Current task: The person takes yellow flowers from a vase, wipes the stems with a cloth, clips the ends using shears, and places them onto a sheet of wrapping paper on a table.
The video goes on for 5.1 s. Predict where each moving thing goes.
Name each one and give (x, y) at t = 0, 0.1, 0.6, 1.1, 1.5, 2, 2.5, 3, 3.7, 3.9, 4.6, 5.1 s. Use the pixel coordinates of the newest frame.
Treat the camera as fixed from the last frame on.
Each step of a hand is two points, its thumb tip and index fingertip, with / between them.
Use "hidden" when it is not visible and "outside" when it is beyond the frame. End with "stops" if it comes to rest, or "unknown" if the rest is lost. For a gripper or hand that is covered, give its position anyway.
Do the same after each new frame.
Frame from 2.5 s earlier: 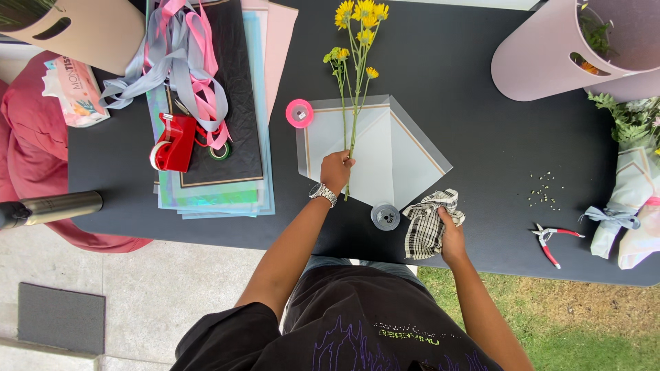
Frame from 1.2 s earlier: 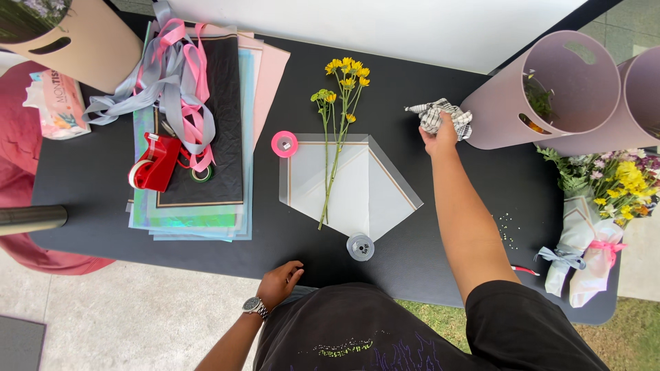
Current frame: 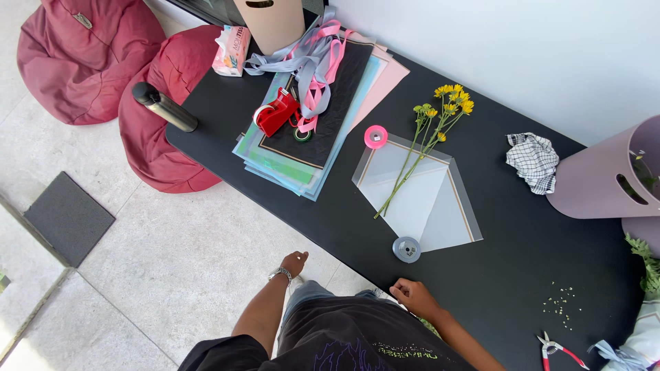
left hand: (313, 252)/(308, 255) (307, 250)/(303, 260) (237, 302)/(237, 305) (218, 307)/(220, 313) (234, 253)/(237, 255) (220, 151)/(228, 149) (227, 3)/(224, 0) outside outside outside outside outside
right hand: (389, 288)/(397, 298) (382, 288)/(387, 296) (327, 269)/(331, 275) (309, 261)/(313, 264) (267, 236)/(270, 239) (247, 173)/(247, 171) (239, 24)/(239, 18) outside outside outside outside outside

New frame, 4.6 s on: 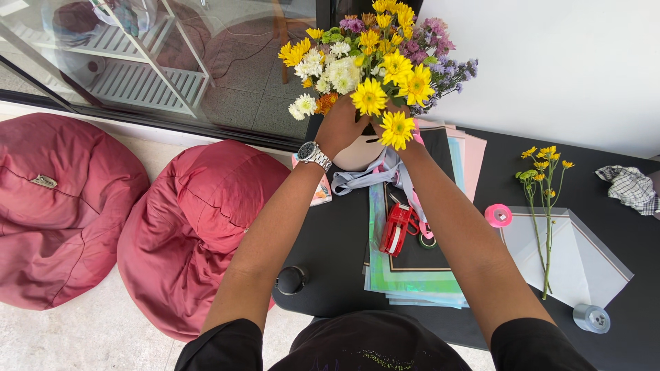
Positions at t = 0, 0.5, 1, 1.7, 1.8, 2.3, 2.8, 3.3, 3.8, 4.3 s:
stem with large yellow flowers: (390, 103) (393, 91) (378, 53) (352, 49) (356, 44) (374, 26) (333, 29) (308, 35) (317, 47) (261, 93)
left hand: (364, 113)/(369, 91) (350, 108)/(352, 94) (369, 112)/(372, 102) (354, 93)/(356, 103) (355, 94)/(356, 104) (357, 94)/(354, 103) (359, 98)/(347, 107) (346, 86)/(348, 98) (348, 88)/(348, 82) (331, 91)/(332, 89)
right hand: (365, 102)/(366, 100) (374, 104)/(378, 106) (363, 94)/(373, 85) (386, 108)/(368, 103) (379, 108)/(354, 111) (372, 107)/(369, 99) (346, 125)/(354, 101) (359, 124)/(365, 92) (347, 124)/(348, 105) (345, 136)/(353, 90)

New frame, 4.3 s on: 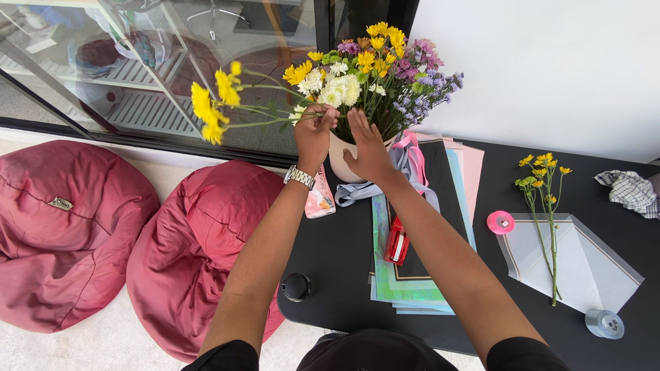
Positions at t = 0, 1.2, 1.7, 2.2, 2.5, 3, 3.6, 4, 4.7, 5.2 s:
stem with large yellow flowers: (266, 111) (387, 103) (272, 106) (334, 83) (448, 91) (400, 151) (494, 233) (576, 346) (607, 332) (658, 309)
left hand: (330, 109)/(331, 107) (368, 125)/(365, 121) (333, 109)/(334, 102) (356, 115)/(357, 107) (377, 123)/(369, 90) (392, 148)/(399, 125) (530, 186)/(527, 171) (615, 312)/(637, 313) outside outside
right hand: (345, 150)/(351, 107) (370, 114)/(376, 105) (360, 145)/(370, 101) (360, 118)/(369, 94) (395, 100)/(393, 92) (417, 103)/(417, 99) (521, 176)/(540, 153) (608, 349)/(642, 310) outside outside

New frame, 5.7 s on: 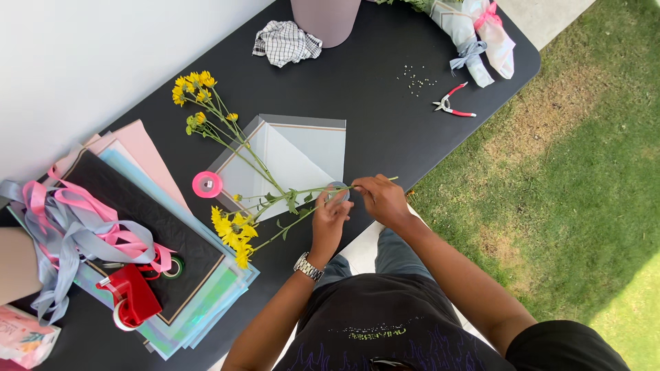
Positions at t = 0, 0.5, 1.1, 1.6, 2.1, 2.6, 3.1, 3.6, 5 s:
black and white checkered cloth: (286, 43) (286, 43) (278, 50) (342, 100) (373, 147) (375, 157) (369, 155) (357, 163) (388, 167)
stem with large yellow flowers: (294, 202) (268, 183) (307, 199) (294, 163) (299, 110) (294, 121) (280, 140) (253, 145) (320, 121)
left hand: (353, 208)/(338, 189) (303, 169)/(303, 166) (348, 178)/(334, 177) (340, 153)/(325, 148) (353, 117)/(344, 103) (334, 126)/(323, 111) (339, 137)/(327, 124) (318, 144)/(310, 135) (373, 138)/(368, 139)
right hand: (357, 187)/(355, 186) (329, 99)/(329, 97) (288, 79)/(277, 52) (337, 89)/(343, 78) (366, 109)/(348, 127) (360, 127)/(354, 146) (359, 151)/(349, 148) (343, 154)/(332, 157) (390, 142)/(383, 145)

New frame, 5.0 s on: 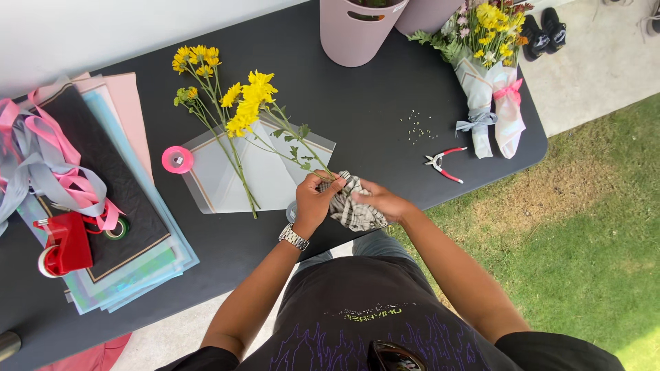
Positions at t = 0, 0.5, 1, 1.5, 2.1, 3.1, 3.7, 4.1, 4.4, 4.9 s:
black and white checkered cloth: (356, 204) (342, 167) (302, 72) stops
stem with large yellow flowers: (294, 142) (233, 208) (292, 212) (332, 151) (328, 145) (322, 144) (324, 148) (326, 149) (326, 151) (326, 156)
red-handled shears: (442, 163) (442, 163) (437, 165) (432, 168) (431, 161) (418, 156) (416, 156) (415, 157) (417, 155) (411, 157)
left hand: (340, 177)/(336, 175) (288, 200)/(285, 202) (335, 197)/(332, 199) (367, 148)/(363, 153) (359, 139)/(357, 143) (354, 137)/(352, 140) (354, 140)/(353, 143) (357, 142)/(355, 144) stops
right hand: (364, 182)/(360, 180) (342, 147)/(329, 152) (342, 84)/(342, 86) (431, 189)/(442, 150) (427, 169)/(417, 163) (413, 167)/(407, 162) (411, 166)/(410, 164) (412, 166)/(410, 168) (412, 164)/(409, 167) (406, 168)/(405, 171)

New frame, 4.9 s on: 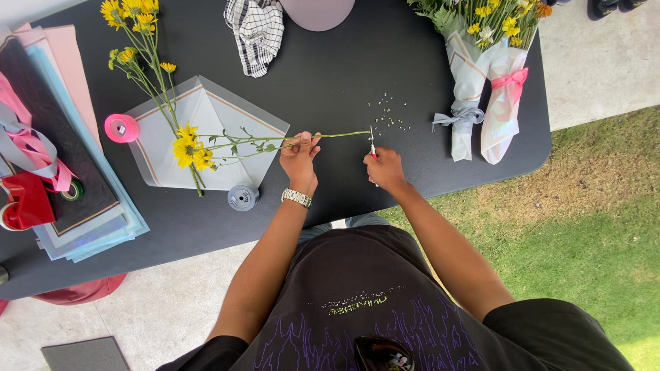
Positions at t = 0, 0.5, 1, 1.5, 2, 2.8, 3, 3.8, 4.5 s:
stem with large yellow flowers: (268, 142) (268, 147) (263, 170) (251, 160) (262, 127) (171, 110) (177, 93) (205, 95) outside
red-handled shears: (372, 149) (379, 149) (387, 157) (394, 164) stops
left hand: (305, 132)/(304, 135) (304, 137)/(301, 141) (300, 157)/(299, 162) (310, 162)/(302, 170) (290, 171)/(284, 165) (191, 151)/(185, 144) (172, 139)/(171, 137) (208, 158)/(205, 153) (226, 222)/(231, 225)
right hand: (367, 160)/(366, 164) (372, 161)/(379, 160) (376, 169)/(402, 145) (329, 176)/(328, 166) (293, 182)/(292, 186) (196, 161)/(197, 158) (195, 149)/(195, 146) (216, 144)/(219, 136) outside

